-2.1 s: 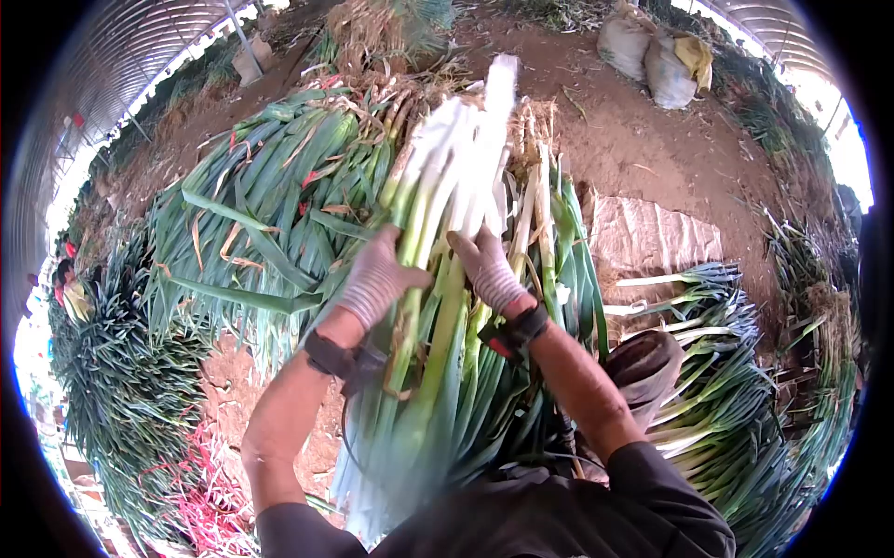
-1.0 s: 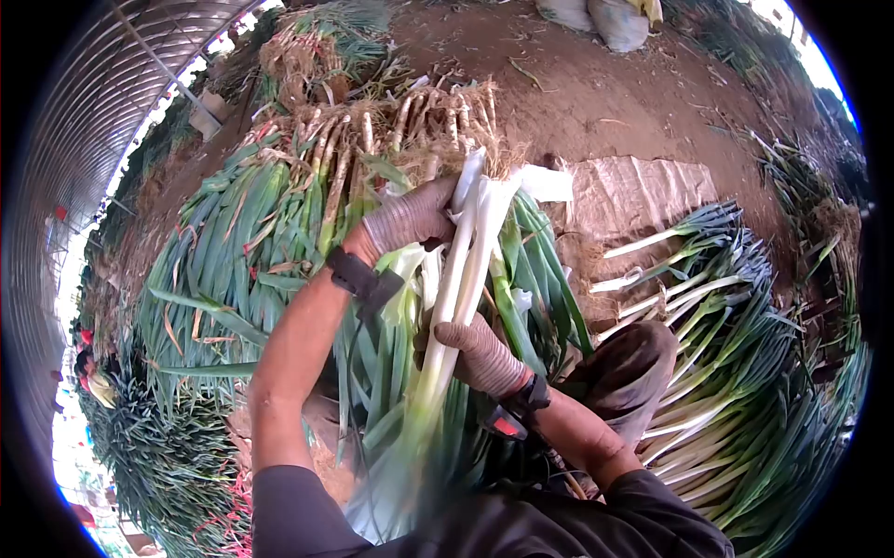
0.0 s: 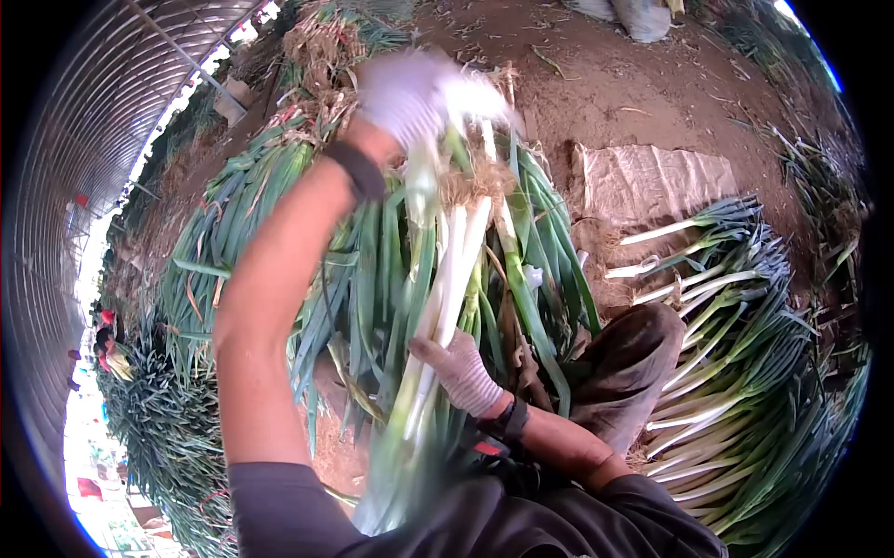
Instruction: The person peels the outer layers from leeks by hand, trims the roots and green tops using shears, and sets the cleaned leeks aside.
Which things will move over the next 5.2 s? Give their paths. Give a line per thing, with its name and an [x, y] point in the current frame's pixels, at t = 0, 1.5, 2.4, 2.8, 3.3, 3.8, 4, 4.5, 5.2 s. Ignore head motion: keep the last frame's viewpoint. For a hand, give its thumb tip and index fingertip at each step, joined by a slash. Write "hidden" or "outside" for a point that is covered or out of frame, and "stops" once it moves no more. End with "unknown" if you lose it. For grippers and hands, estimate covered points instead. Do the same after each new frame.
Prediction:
bunch of leeks: [423, 363] [530, 269] [756, 240] hidden hidden hidden hidden hidden hidden
bunch of leeks: hidden hidden hidden [420, 299] [370, 275] [440, 298] [460, 311] [446, 320] [486, 365]
left hand: [432, 100]/[425, 92] [535, 291]/[538, 277] [414, 278]/[399, 264] [446, 279]/[419, 276] [370, 220]/[379, 227] [443, 332]/[440, 324] [450, 307]/[433, 302] [426, 146]/[427, 159] [348, 92]/[353, 101]
right hand: [413, 341]/[418, 340] [603, 227]/[662, 184] [717, 297]/[717, 295] [697, 348]/[695, 352] [543, 246]/[534, 244] [450, 257]/[449, 259] [458, 257]/[454, 269] [430, 293]/[434, 304] [475, 342]/[471, 349]

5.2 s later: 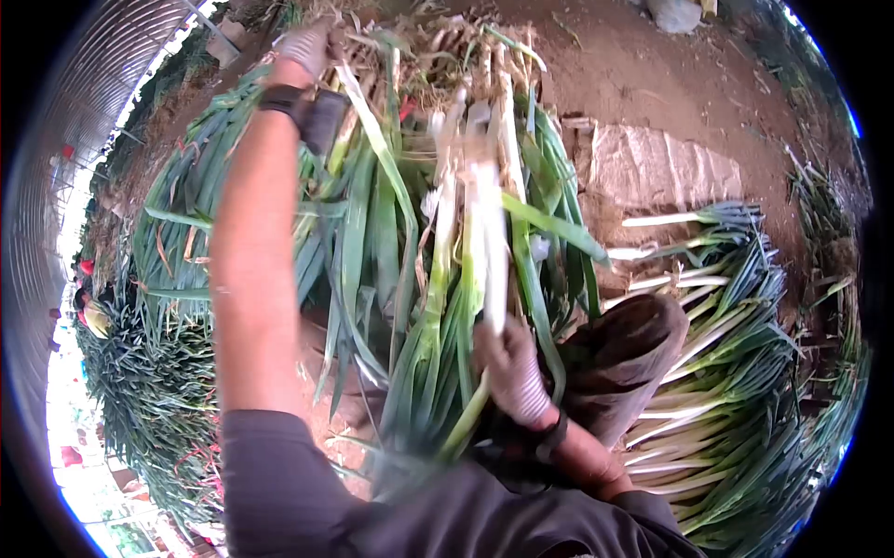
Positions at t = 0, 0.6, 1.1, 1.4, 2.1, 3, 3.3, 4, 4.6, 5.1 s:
bunch of leeks: [492, 349] [518, 318] [488, 305] [480, 298] [489, 292] [509, 309] [509, 308] [537, 302] [542, 289] [531, 300]
left hand: [358, 21]/[362, 33] [444, 271]/[424, 254] [430, 276]/[408, 253] [461, 313]/[442, 286] [391, 147]/[373, 108] [415, 121]/[413, 61] [494, 157]/[491, 114] [471, 193]/[455, 175] [423, 132]/[411, 119] [449, 179]/[439, 170]
right hand: [482, 322]/[475, 328] [521, 259]/[518, 275] [485, 243]/[479, 232] [487, 203]/[481, 197] [503, 214]/[490, 219] [521, 234]/[507, 249] [515, 241]/[497, 257] [562, 228]/[547, 234] [560, 225]/[549, 231] [551, 230]/[543, 235]

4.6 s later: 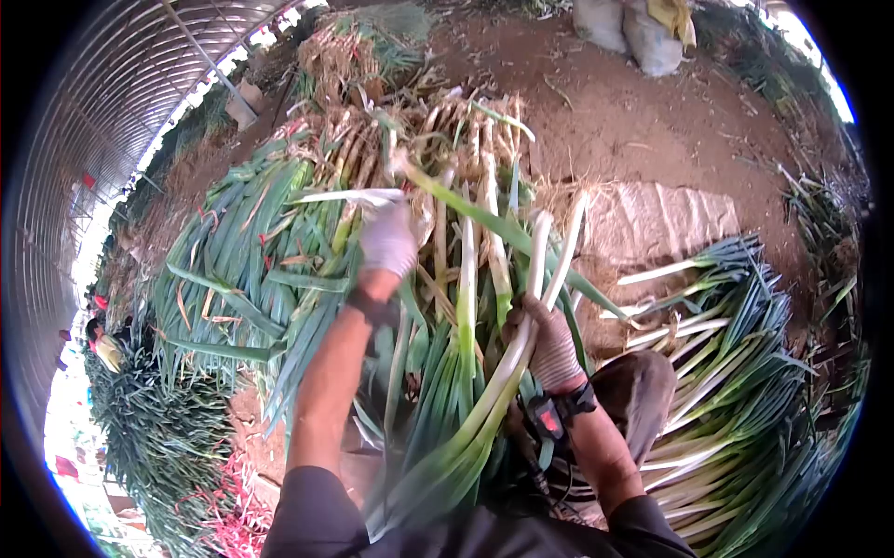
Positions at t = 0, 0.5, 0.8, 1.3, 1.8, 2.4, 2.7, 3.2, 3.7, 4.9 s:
bunch of leeks: [514, 356] [504, 366] [502, 376] [485, 371] [466, 349] [474, 338] [496, 334] [500, 324] [502, 310] [519, 313]
left hand: [408, 218]/[398, 206] [438, 257]/[430, 249] [425, 255]/[413, 235] [425, 231]/[420, 219] [457, 214]/[458, 226] [460, 218]/[460, 225] [474, 230]/[463, 231] [416, 168]/[401, 170] [541, 156]/[527, 151] [345, 106]/[344, 85]
right hand: [528, 297]/[520, 303] [518, 302]/[513, 307] [514, 311]/[509, 317] [491, 310]/[483, 297] [465, 294]/[468, 285] [471, 285]/[475, 273] [517, 247]/[513, 237] [519, 245]/[505, 243] [506, 243]/[499, 241] [526, 260]/[507, 262]

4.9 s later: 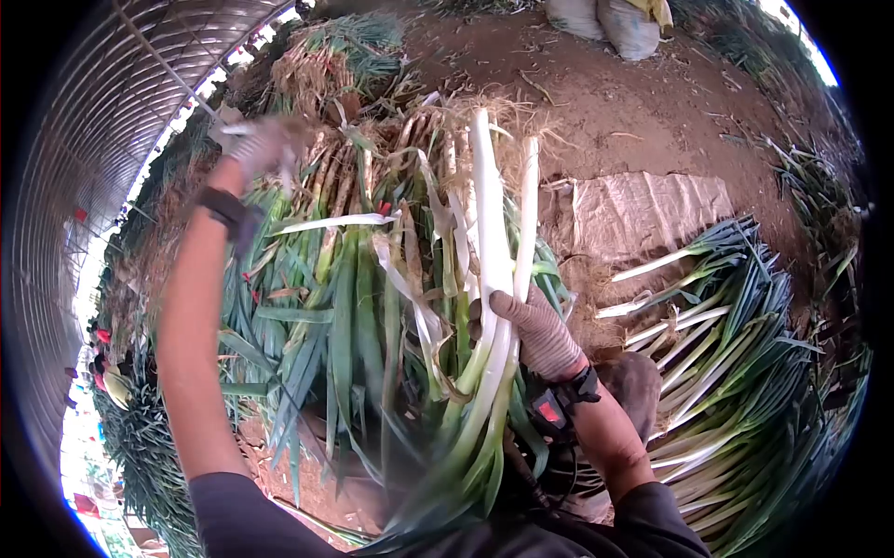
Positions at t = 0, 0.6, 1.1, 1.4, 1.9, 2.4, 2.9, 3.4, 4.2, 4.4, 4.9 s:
bunch of leeks: [494, 349] [478, 357] [469, 354] [468, 364] [402, 382] [389, 422] [566, 112] [765, 344] hidden hidden hidden
left hand: [304, 141]/[303, 117] [394, 119]/[395, 116] [462, 337]/[460, 293] [455, 330]/[461, 319] [413, 359]/[423, 322] [396, 445]/[419, 401] [332, 363]/[339, 337] [422, 355]/[390, 308] [433, 335]/[433, 320] [395, 305]/[387, 282] [476, 312]/[450, 296]
right hand: [496, 296]/[480, 293] [485, 306]/[469, 302] [473, 282]/[462, 278] [495, 253]/[482, 253] [435, 256]/[457, 221] [380, 247]/[340, 247] unknown

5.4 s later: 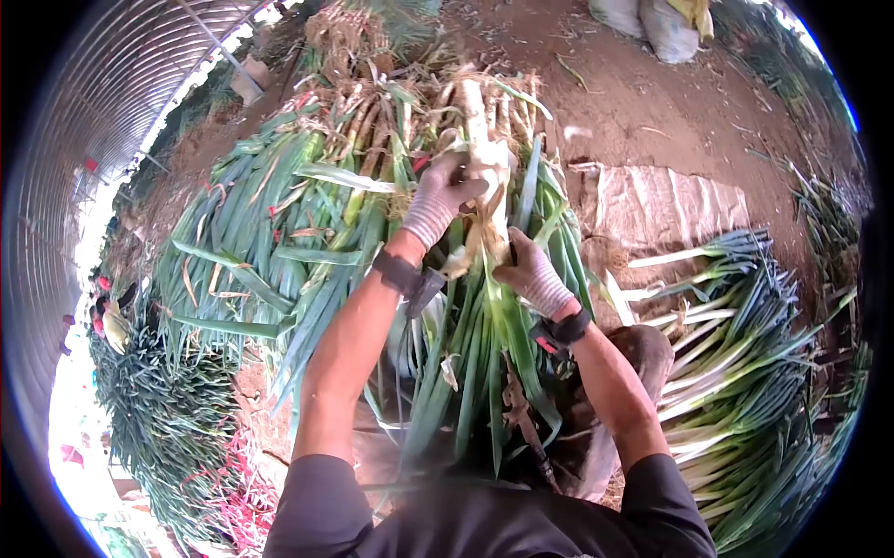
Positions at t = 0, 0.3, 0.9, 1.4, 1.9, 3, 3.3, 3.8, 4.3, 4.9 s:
pair of leeks: [494, 251] [497, 249] [551, 242] [572, 247] [545, 247] [541, 243] [554, 258] [545, 262] [546, 259] [541, 274]
peeled leek leaf with white sheath: hidden hidden hidden hidden hidden [530, 255] [517, 264] [528, 252] [520, 258] [510, 293]
left hand: [484, 184]/[475, 167] [455, 172]/[459, 162] [350, 171]/[331, 149] [504, 244]/[484, 228] [534, 271]/[527, 256] [453, 97]/[460, 83] [409, 88]/[404, 84] [490, 155]/[498, 145] [394, 109]/[389, 106] [502, 260]/[502, 248]
right hand: [495, 270]/[495, 242] [494, 245]/[493, 244] [534, 233]/[545, 236] [552, 233]/[553, 230] [543, 207]/[533, 207] [531, 218]/[521, 228] [538, 245]/[525, 249] [532, 249]/[515, 244] [539, 242]/[526, 245] [537, 216]/[530, 218]

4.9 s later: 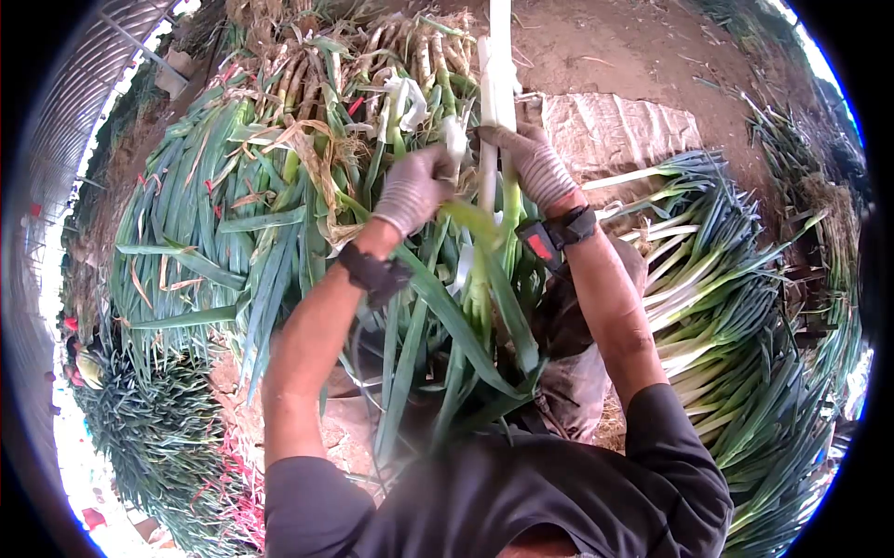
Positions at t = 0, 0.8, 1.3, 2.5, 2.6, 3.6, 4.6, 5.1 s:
pair of leeks: [499, 188] [495, 162] [456, 164] [780, 124] [747, 192] hidden hidden hidden
peeled leek leaf with white sheath: [468, 216] [252, 219] stops
handful of leek peelings: hidden hidden hidden hidden [405, 200] [406, 172] [432, 208] [355, 208]
left hand: [454, 184]/[452, 171] [514, 184]/[492, 156] [483, 182]/[441, 151] [345, 104]/[274, 73] [329, 175]/[272, 160] [390, 198]/[406, 177] [431, 261]/[407, 212] [304, 246]/[329, 210]
right hand: [486, 131]/[478, 136] [469, 32]/[455, 31] [410, 73]/[401, 77] [781, 169]/[785, 160] [715, 244]/[710, 244] [406, 210]/[430, 183] [439, 254]/[432, 235] [568, 182]/[544, 188]

